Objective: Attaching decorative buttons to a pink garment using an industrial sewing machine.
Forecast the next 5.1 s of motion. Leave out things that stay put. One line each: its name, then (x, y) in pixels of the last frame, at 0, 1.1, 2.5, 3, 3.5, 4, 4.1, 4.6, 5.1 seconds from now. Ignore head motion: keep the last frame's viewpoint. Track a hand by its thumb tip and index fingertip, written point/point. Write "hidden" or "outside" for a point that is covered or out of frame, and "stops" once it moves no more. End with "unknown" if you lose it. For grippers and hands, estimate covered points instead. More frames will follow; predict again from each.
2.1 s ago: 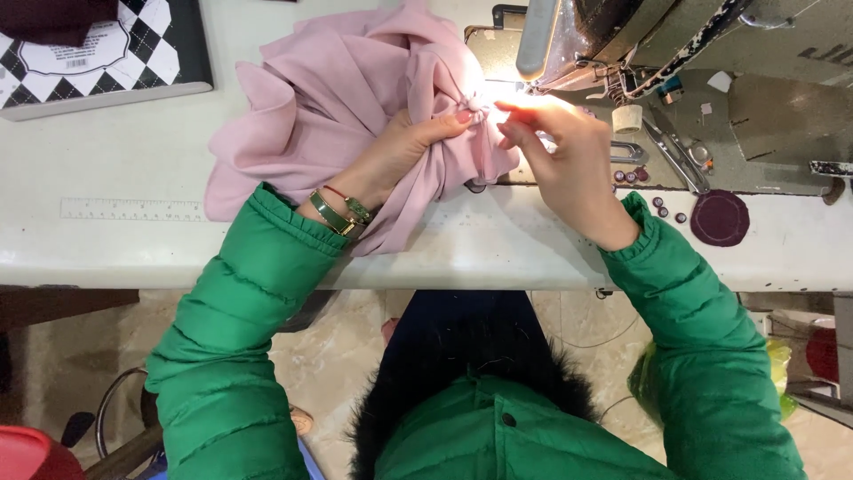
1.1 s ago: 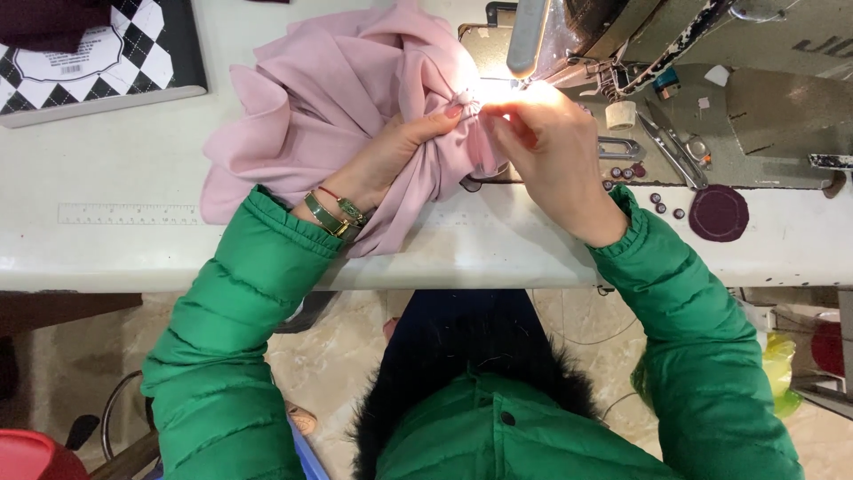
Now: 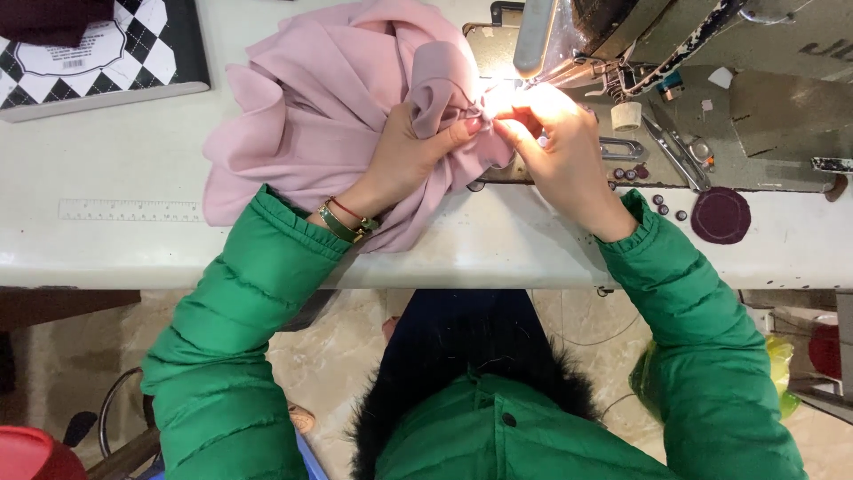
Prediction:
sewing needle with thread: (490, 117) (493, 120) (566, 181) (512, 138) (511, 139) (507, 139) (506, 140) (498, 145) (496, 141)
left hand: (476, 120)/(476, 120) (488, 122)/(482, 104) (487, 140)/(480, 132) (478, 158)/(471, 143) (481, 156)/(474, 137) (482, 155)/(480, 141) (485, 154)/(483, 140) (478, 150)/(480, 145) (463, 142)/(467, 135)
right hand: (497, 121)/(506, 133) (507, 127)/(501, 131) (597, 163)/(584, 170) (524, 140)/(522, 144) (522, 145)/(521, 143) (519, 149)/(516, 146) (517, 153)/(515, 150) (505, 157)/(505, 157) (495, 149)/(496, 155)

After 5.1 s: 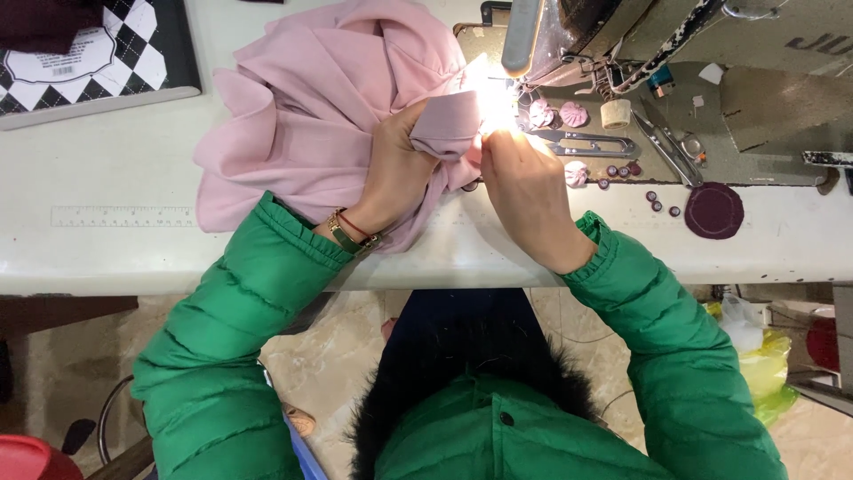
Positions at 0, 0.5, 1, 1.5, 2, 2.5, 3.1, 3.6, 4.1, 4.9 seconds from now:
sewing needle with thread: (488, 140) (486, 136) (484, 132) (484, 134) (501, 134) (502, 136) (503, 141) (513, 140) (507, 143) (497, 147)
left hand: (455, 142)/(459, 134) (456, 141)/(458, 129) (461, 144)/(459, 134) (464, 140)/(471, 132) (482, 151)/(488, 146) (484, 162)/(489, 154) (490, 176)/(490, 155) (491, 181)/(500, 159) (496, 181)/(482, 163) (488, 172)/(497, 168)
right hand: (488, 148)/(488, 154) (477, 143)/(482, 148) (495, 144)/(492, 147) (495, 147)/(491, 151) (496, 147)/(498, 149) (491, 149)/(496, 155) (503, 156)/(521, 145) (535, 149)/(515, 149) (495, 161)/(484, 152) (499, 147)/(496, 153)

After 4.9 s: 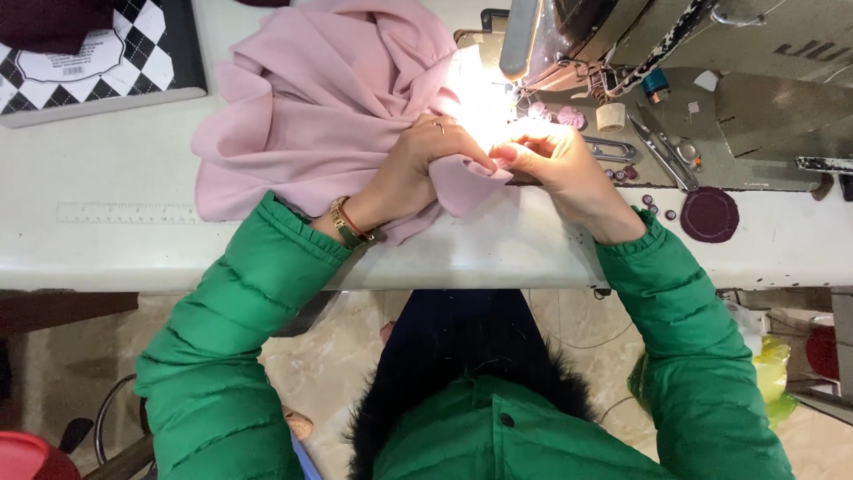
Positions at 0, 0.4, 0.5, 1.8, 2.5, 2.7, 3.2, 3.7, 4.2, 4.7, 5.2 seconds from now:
sewing needle with thread: (493, 151) (492, 150) (489, 145) (489, 142) (497, 135) (503, 135) (498, 150) (516, 136) (521, 124) (516, 144) hidden
left hand: (484, 175)/(493, 171) (480, 188)/(484, 186) (480, 186)/(484, 184) (485, 152)/(482, 132) (492, 169)/(484, 160) (496, 171)/(487, 160) (492, 171)/(489, 155) (491, 175)/(487, 149) (485, 162)/(484, 148) (465, 131)/(469, 143) (418, 141)/(417, 133)
right hand: (495, 150)/(493, 157) (491, 147)/(491, 156) (489, 145)/(488, 152) (493, 144)/(493, 142) (497, 137)/(508, 133) (499, 138)/(509, 135) (508, 153)/(517, 170) (521, 138)/(557, 151) (524, 129)/(560, 142) (515, 147)/(519, 170) (506, 160)/(527, 174)

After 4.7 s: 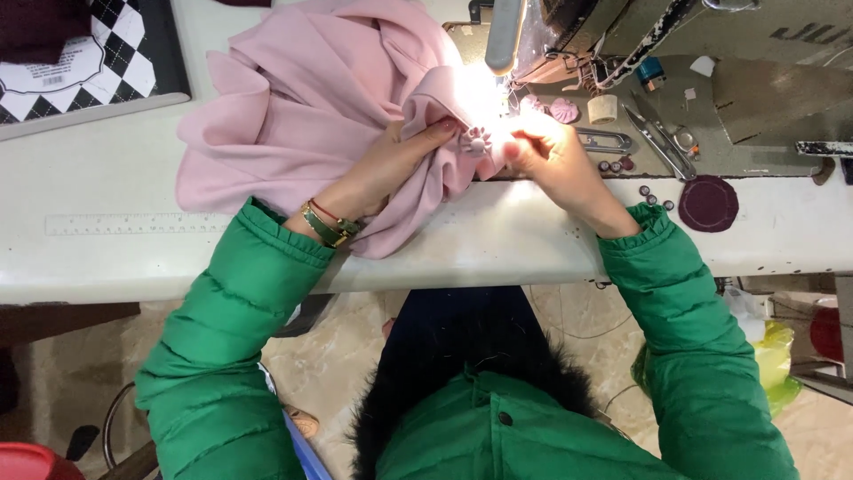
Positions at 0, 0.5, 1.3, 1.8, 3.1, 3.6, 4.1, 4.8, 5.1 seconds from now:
pink garment: (333, 113) (330, 112) (338, 148) (340, 119) (339, 118) (336, 114) (328, 108) stops
sewing needle with thread: (508, 137) hidden hidden hidden hidden (498, 138) (562, 161) (497, 138) (501, 138)
left hand: (455, 126)/(460, 138) (406, 139)/(404, 130) (475, 191)/(474, 185) (504, 157)/(483, 143) (488, 164)/(457, 151) (488, 138)/(488, 112) (464, 120)/(468, 96) (488, 139)/(484, 111) (485, 139)/(479, 108)
right hand: (507, 141)/(513, 164) (499, 155)/(520, 168) (503, 195)/(519, 202) (498, 186)/(507, 176) (500, 130)/(505, 152) (506, 137)/(510, 145) (586, 164)/(564, 164) (510, 147)/(507, 142) (514, 147)/(511, 148)

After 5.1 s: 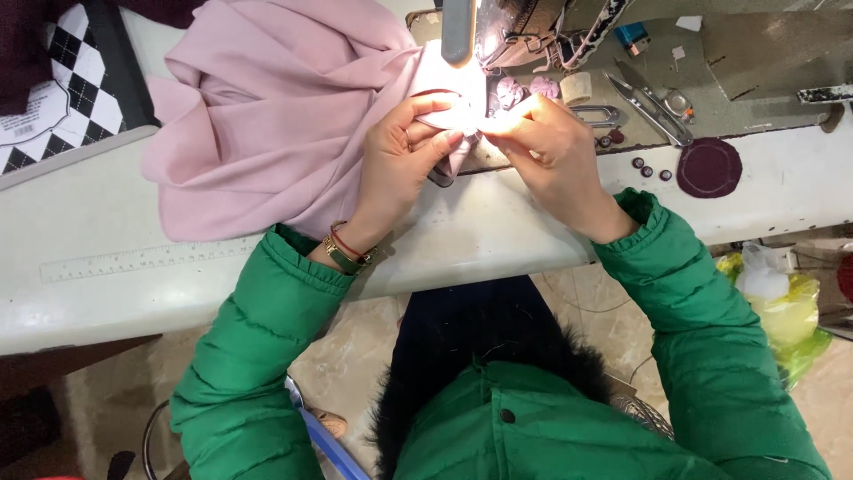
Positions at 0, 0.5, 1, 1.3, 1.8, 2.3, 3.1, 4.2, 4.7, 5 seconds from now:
sewing needle with thread: (478, 129) (477, 130) (478, 131) (477, 135) (478, 138) (477, 135) (485, 127) (455, 187) (485, 148) (482, 148)
left hand: (460, 133)/(450, 101) (461, 133)/(451, 103) (460, 136)/(453, 108) (466, 138)/(458, 107) (468, 139)/(460, 110) (467, 138)/(458, 108) (467, 141)/(459, 125) (473, 139)/(461, 112) (468, 132)/(452, 102) (472, 140)/(456, 114)
right hand: (493, 136)/(490, 138) (493, 132)/(483, 135) (492, 133)/(484, 137) (488, 137)/(486, 140) (486, 138)/(491, 139) (489, 132)/(481, 140) (491, 126)/(513, 127) (454, 200)/(447, 199) (490, 151)/(498, 118) (487, 148)/(494, 127)

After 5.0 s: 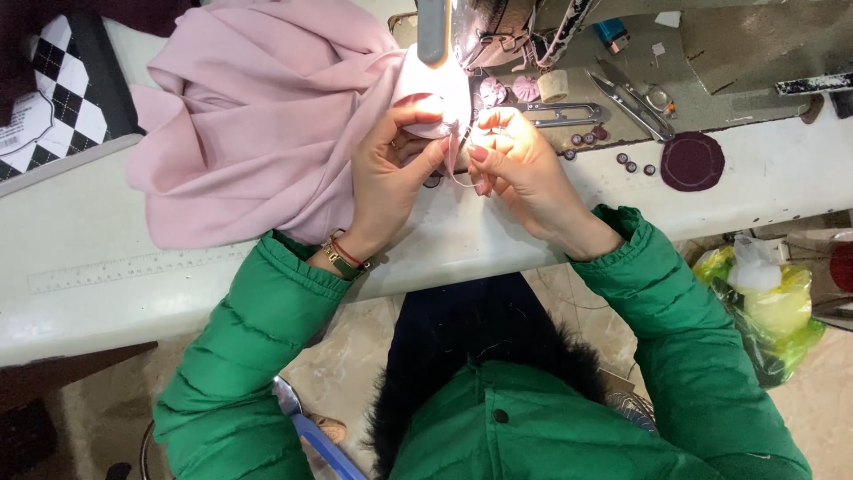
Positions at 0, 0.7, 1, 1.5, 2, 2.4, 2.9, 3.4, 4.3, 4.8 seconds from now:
sewing needle with thread: (468, 149) (486, 140) (530, 129) (585, 149) (473, 146) stops
right hand: (472, 149)/(479, 128) (497, 127)/(496, 129) (555, 121)/(543, 128) (594, 149)/(597, 149) (487, 150)/(482, 150) stops

